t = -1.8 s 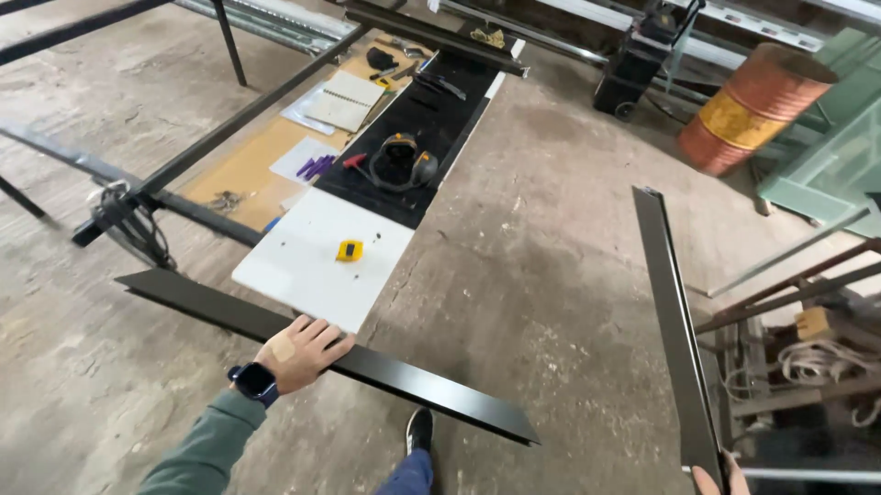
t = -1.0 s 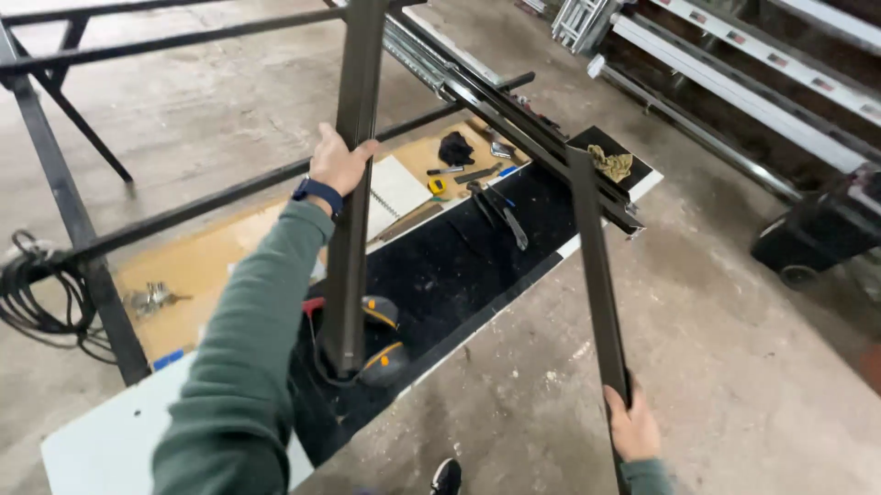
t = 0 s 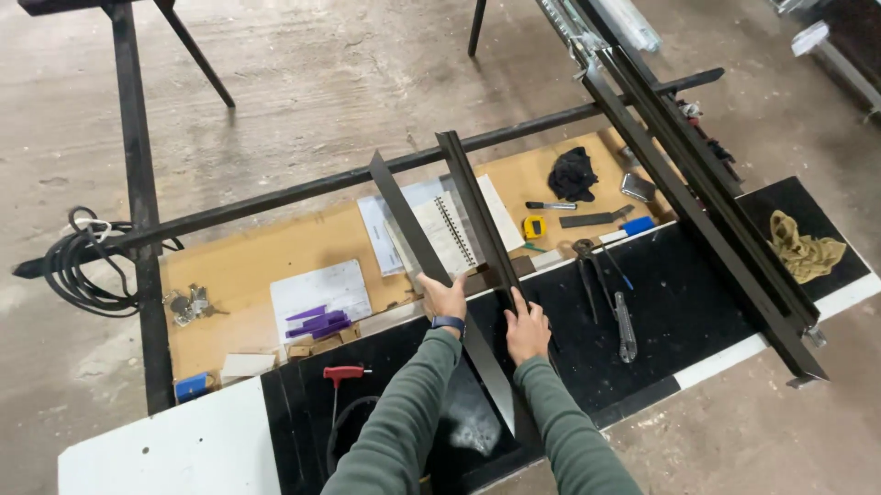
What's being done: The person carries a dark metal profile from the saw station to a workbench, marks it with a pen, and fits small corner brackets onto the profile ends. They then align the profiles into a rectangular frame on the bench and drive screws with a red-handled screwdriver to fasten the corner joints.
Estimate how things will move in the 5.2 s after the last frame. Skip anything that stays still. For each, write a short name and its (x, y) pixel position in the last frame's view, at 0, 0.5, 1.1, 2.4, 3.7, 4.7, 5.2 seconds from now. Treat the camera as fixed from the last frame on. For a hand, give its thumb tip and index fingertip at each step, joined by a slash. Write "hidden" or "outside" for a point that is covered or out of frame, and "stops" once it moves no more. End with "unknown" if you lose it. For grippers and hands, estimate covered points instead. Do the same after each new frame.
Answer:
dark mitred metal profile: (447, 292) (462, 314) (462, 314) (466, 417) outside outside outside
dark mitred metal profile: (494, 258) outside stops
grey and orange ear muffs: (358, 429) (358, 429) outside outside hidden hidden hidden
thin blue-handled file: (617, 267) (617, 267) (617, 267) outside outside outside outside
left hand: (462, 275)/(422, 272) (415, 409)/(392, 368) outside (476, 487)/(509, 473) outside outside outside
right hand: (506, 313)/(515, 288) (546, 421)/(546, 400) (614, 411)/(620, 397) outside outside outside outside

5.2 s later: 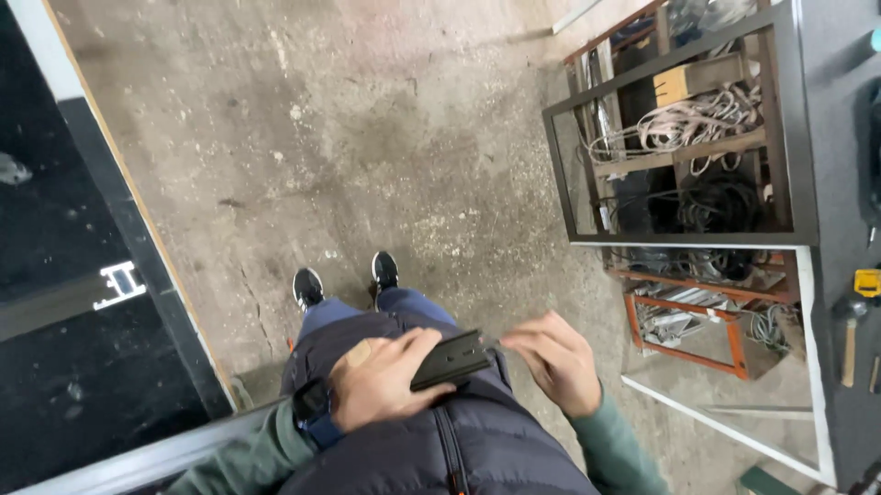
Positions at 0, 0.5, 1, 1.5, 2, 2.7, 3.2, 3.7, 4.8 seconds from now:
dark mitred metal profile: (241, 432) (224, 455) (241, 454) (229, 454) (232, 452) (229, 454) (219, 474) (208, 469) (377, 366)
thin blue-handled file: (509, 344) (530, 344) (505, 366) (516, 373) (491, 362) (549, 383) (484, 362) (496, 337) (471, 351)
left hand: (450, 394)/(441, 339) (449, 414)/(441, 337) (440, 412)/(439, 358) (432, 409)/(433, 370) (439, 412)/(431, 376) (440, 412)/(424, 371) (422, 402)/(412, 362) (417, 394)/(406, 354) (400, 361)/(398, 334)
right hand: (507, 348)/(503, 341) (529, 350)/(527, 344) (502, 369)/(500, 365) (509, 372)/(509, 368) (499, 373)/(492, 365) (549, 395)/(539, 379) (473, 365)/(475, 358) (487, 340)/(483, 342) (462, 357)/(456, 350)

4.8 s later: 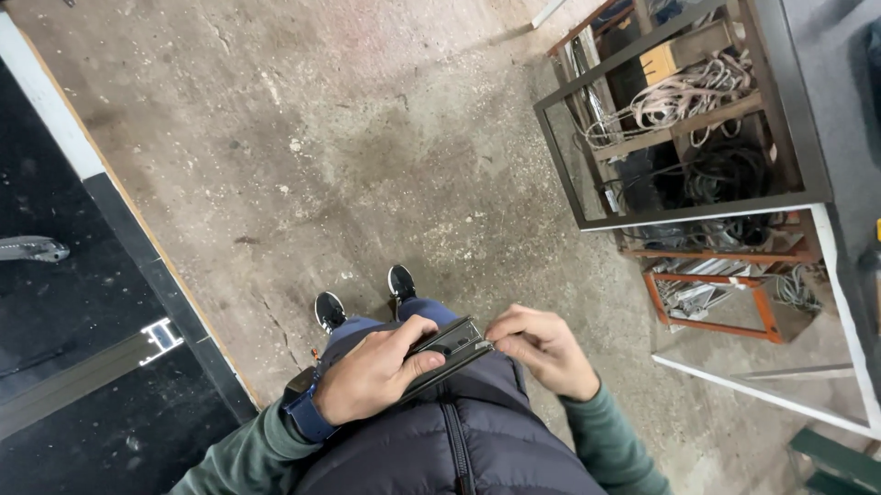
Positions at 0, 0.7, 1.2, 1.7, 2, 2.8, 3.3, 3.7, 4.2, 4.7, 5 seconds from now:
dark mitred metal profile: (420, 366) (421, 360) (420, 362) (422, 361) (426, 354) (427, 356) (428, 355) stops
thin blue-handled file: (507, 338) (512, 338) (510, 341) (532, 355) (515, 352) (513, 345) (531, 339) (535, 339) (542, 345) (555, 336) (519, 342)
right hand: (499, 346)/(492, 340) (505, 346)/(503, 339) (507, 343)/(504, 338) (527, 363)/(517, 352) (519, 369)/(515, 352) (494, 352)/(500, 340) (501, 362)/(496, 338) (502, 368)/(493, 345) (517, 364)/(505, 342) (526, 355)/(512, 334) (508, 348)/(508, 335)

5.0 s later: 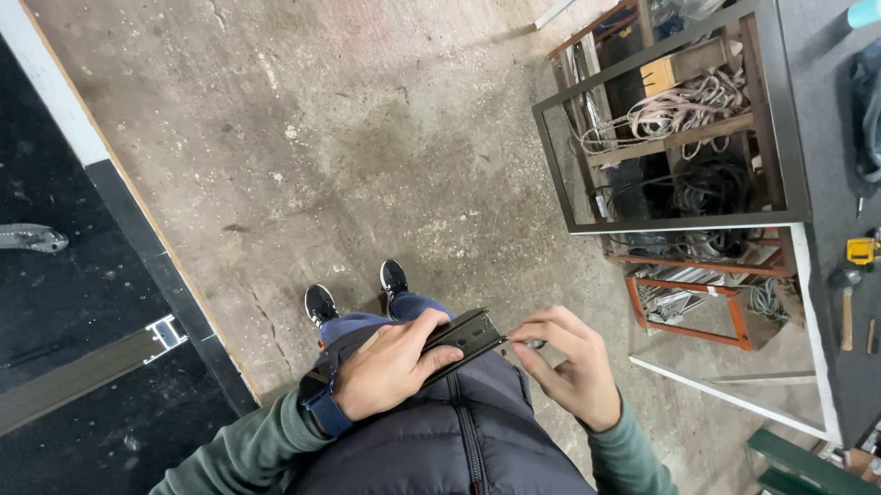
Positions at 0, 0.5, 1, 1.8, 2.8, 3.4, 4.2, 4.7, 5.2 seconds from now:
dark mitred metal profile: (443, 351) (443, 350) (413, 390) (420, 388) (368, 413) (364, 413) (368, 408) (366, 407) (362, 420)
thin blue-handled file: (529, 342) (531, 345) (489, 333) (507, 325) (520, 350) (544, 305) (515, 336) (522, 389) (571, 293)
left hand: (459, 352)/(446, 323) (456, 351)/(443, 323) (436, 324)/(457, 328) (459, 326)/(466, 350) (463, 332)/(481, 342) stops
right hand: (517, 348)/(518, 335) (513, 347)/(518, 331) (486, 341)/(486, 334) (499, 329)/(502, 325) (505, 347)/(523, 364) (532, 302)/(551, 318) (514, 345)/(530, 366) (515, 355)/(527, 382) (519, 305)/(549, 308)

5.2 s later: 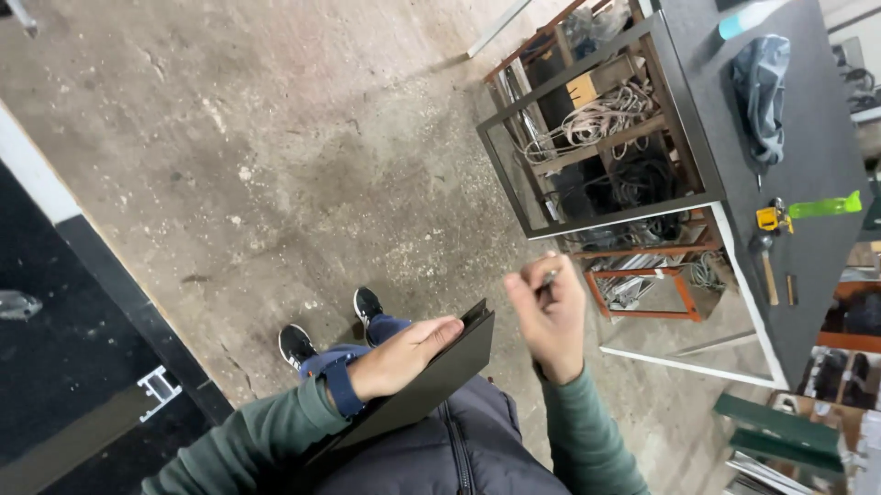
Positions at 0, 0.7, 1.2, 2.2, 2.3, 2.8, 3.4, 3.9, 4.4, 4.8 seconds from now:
dark mitred metal profile: (379, 418) (320, 470) outside outside outside outside outside stops
dark mitred metal profile: (83, 440) (83, 440) (83, 440) (83, 440) (83, 440) outside outside outside (127, 426) (173, 417)
thin blue-handled file: (548, 279) (496, 324) (445, 345) hidden hidden hidden (215, 362) (261, 356) (428, 290) (425, 299)
left hand: (455, 326)/(473, 338) (433, 349)/(423, 348) (392, 403)/(360, 389) outside outside outside outside outside (257, 374)/(256, 338) (369, 333)/(369, 303)
right hand: (504, 297)/(531, 295) (478, 346)/(472, 304) (436, 343)/(421, 342) (339, 287)/(321, 265) (278, 319)/(249, 293) (155, 355)/(129, 325) (145, 329)/(148, 359) (211, 351)/(206, 355) (422, 303)/(412, 298) (410, 321)/(397, 305)

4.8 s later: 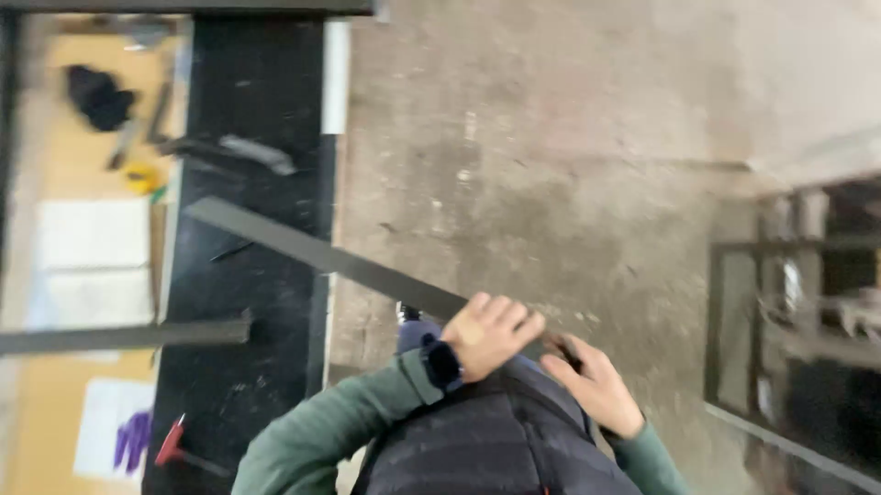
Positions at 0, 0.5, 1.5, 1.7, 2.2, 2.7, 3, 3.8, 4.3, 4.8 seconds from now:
dark mitred metal profile: (385, 281) (379, 259) (409, 271) (404, 269) (401, 270) (398, 271) (395, 271) (403, 260) stops
thin blue-handled file: (567, 355) (590, 408) (579, 437) (570, 453) (576, 446) (572, 429) (583, 415) (566, 423) (566, 410) (577, 397)
left hand: (513, 338)/(530, 317) (492, 389)/(537, 348) (513, 414)/(537, 393) (511, 413)/(536, 392) (498, 415)/(538, 384) (495, 417)/(535, 384) (493, 419)/(533, 388) (511, 386)/(529, 363) stops
right hand: (543, 360)/(539, 343) (583, 421)/(579, 381) (567, 434)/(587, 464) (564, 441)/(587, 475) (574, 445)/(592, 473) (565, 428)/(588, 461) (581, 426)/(613, 450) (559, 423)/(587, 444) (558, 409)/(592, 425) (568, 398)/(602, 412)

